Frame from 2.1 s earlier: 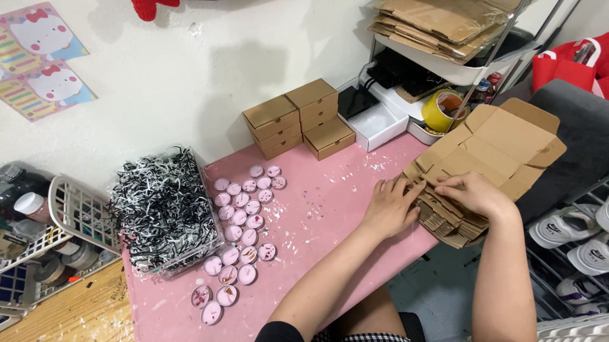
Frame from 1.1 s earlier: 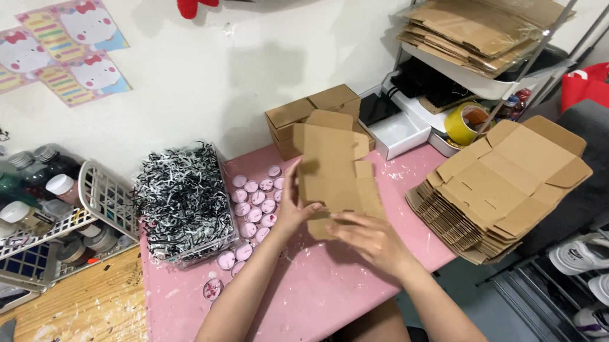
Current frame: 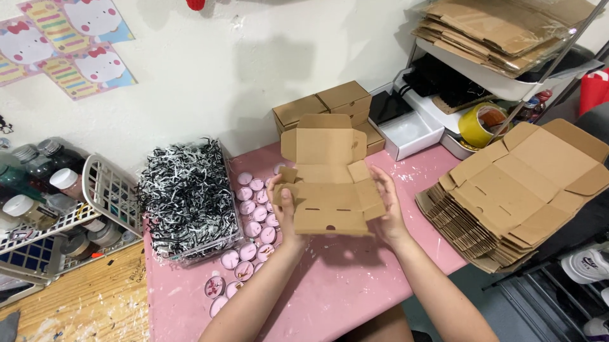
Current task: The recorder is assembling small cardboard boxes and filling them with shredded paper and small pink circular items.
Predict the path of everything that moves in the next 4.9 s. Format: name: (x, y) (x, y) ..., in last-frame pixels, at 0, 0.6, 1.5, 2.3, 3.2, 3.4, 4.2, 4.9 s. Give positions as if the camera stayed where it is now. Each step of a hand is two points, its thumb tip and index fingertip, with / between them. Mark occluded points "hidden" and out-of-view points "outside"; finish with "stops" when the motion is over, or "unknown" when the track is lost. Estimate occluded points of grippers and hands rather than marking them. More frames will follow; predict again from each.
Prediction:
brown cardboard mailer box: (328, 179) (344, 186) (348, 186) (343, 181) (345, 190) stops
handful of black and white shredded paper: hidden hidden hidden hidden hidden hidden (210, 211) (225, 193)
left hand: (284, 192)/(280, 177) (320, 238)/(308, 174) (329, 209)/(319, 190) (327, 211)/(304, 189) (280, 180)/(285, 157) (197, 198)/(204, 176) (207, 216)/(207, 200) (210, 217)/(213, 207)
right hand: (388, 218)/(375, 167) (383, 198)/(376, 172) (356, 206)/(355, 190) (357, 206)/(363, 188) (310, 208)/(308, 186) (232, 227)/(224, 206) (232, 229)/(223, 206) (235, 187)/(230, 181)

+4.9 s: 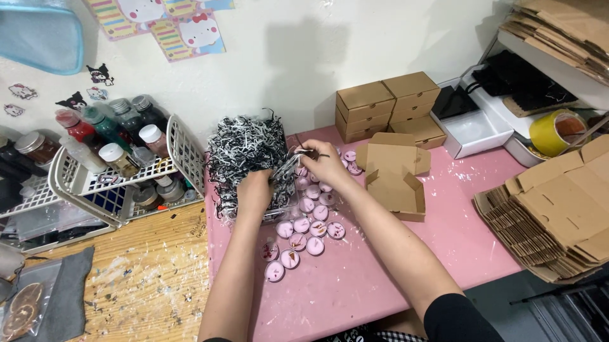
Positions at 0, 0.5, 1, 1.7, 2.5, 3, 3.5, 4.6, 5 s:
handful of black and white shredded paper: (288, 164) (288, 176) (373, 149) (436, 173) (447, 159) (445, 159) (412, 179) (405, 190) (408, 192)
left hand: (269, 185)/(272, 176) (279, 191)/(276, 182) (256, 185)/(258, 178) (265, 199)/(256, 164) (410, 162)/(412, 160) (407, 167)/(411, 162) (397, 176)/(401, 166) (391, 200)/(395, 187) (395, 188)/(394, 178)
right hand: (299, 160)/(294, 153) (292, 176)/(285, 168) (384, 144)/(381, 132) (447, 169)/(440, 156) (461, 158)/(464, 146) (457, 158)/(461, 146) (417, 179)/(410, 165) (407, 194)/(413, 181) (429, 175)/(435, 167)

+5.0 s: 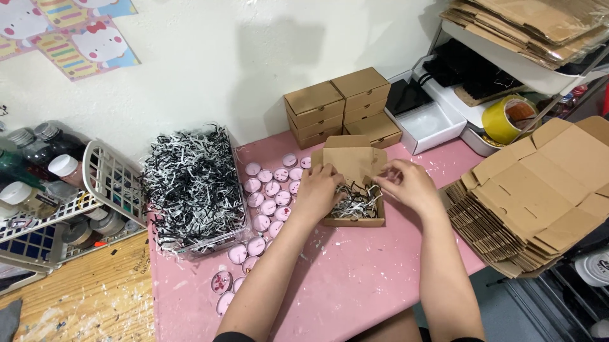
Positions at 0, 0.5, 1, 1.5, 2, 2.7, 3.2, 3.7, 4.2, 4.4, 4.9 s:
handful of black and white shredded paper: (355, 201) (351, 202) (344, 205) (329, 209) (355, 215) stops
small clear plastic bag: hidden hidden hidden hidden hidden hidden (357, 173) (346, 193) (338, 194) (338, 196) (343, 201)
left hand: (344, 197)/(342, 186) (337, 213)/(337, 197) (334, 191)/(329, 187) (294, 197)/(286, 180) (312, 191)/(293, 175) (334, 189)/(323, 181) (355, 171)/(334, 143) (346, 184)/(351, 168) (343, 184)/(342, 170) (342, 187)/(345, 173) (342, 187)/(345, 176)
right hand: (376, 179)/(381, 169) (367, 204)/(378, 200) (339, 211)/(342, 182) (318, 226)/(321, 191) (405, 152)/(402, 143) (409, 130)/(411, 131) (380, 162)/(374, 160) (361, 183)/(364, 164) (359, 184)/(353, 171) (359, 183)/(355, 176) (355, 198)/(358, 192)

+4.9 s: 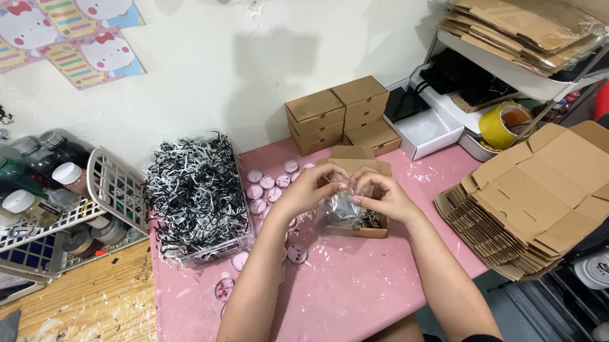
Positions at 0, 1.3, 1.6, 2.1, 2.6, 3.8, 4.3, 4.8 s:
small clear plastic bag: (344, 202) (320, 196) (287, 192) (291, 208) (307, 218) (341, 223) (345, 179) (358, 183)
round pink tealight candle: hidden hidden (302, 197) (311, 189) (320, 180) (340, 206) (350, 192) (370, 189)
left hand: (343, 188)/(346, 178) (318, 185)/(310, 185) (282, 177)/(273, 174) (290, 194)/(283, 188) (304, 201)/(296, 197) (337, 201)/(337, 198) (334, 169)/(326, 169) (333, 186)/(332, 162)
right hand: (356, 200)/(358, 194) (348, 185)/(341, 177) (320, 225)/(315, 208) (305, 207)/(301, 184) (322, 195)/(320, 172) (355, 200)/(343, 188) (359, 190)/(353, 178) (375, 178)/(374, 162)

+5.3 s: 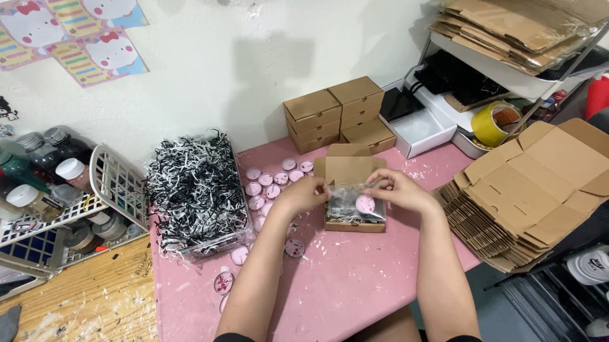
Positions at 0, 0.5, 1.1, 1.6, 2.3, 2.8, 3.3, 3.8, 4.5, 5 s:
brown cardboard mailer box: (353, 190) (353, 190) (355, 180) (355, 168) (342, 173) (338, 177) (337, 180) (354, 179) (343, 182) (343, 184)
handful of black and white shredded paper: (352, 209) (352, 209) (353, 199) (359, 186) (342, 178) (336, 180) (332, 183) (347, 180) hidden hidden
small clear plastic bag: (355, 201) (352, 206) (356, 197) (350, 186) (336, 181) (332, 182) (330, 186) (346, 186) hidden hidden
round pink tealight candle: (365, 203) (360, 209) (364, 200) (360, 189) (344, 184) (340, 183) (338, 183) (353, 186) hidden hidden
left hand: (327, 197)/(325, 194) (328, 202)/(320, 190) (343, 222)/(328, 174) (350, 210)/(321, 161) (336, 196)/(302, 162) (330, 196)/(305, 175) (329, 198)/(300, 163) (345, 203)/(318, 162) (330, 198)/(312, 173) (332, 192)/(318, 171)
right hand: (369, 193)/(367, 187) (360, 197)/(365, 191) (373, 182)/(374, 184) (371, 160)/(370, 158) (363, 170)/(361, 172) (357, 179)/(360, 164) (348, 189)/(360, 165) (356, 192)/(371, 159) (354, 207)/(360, 170) (354, 191)/(355, 171)

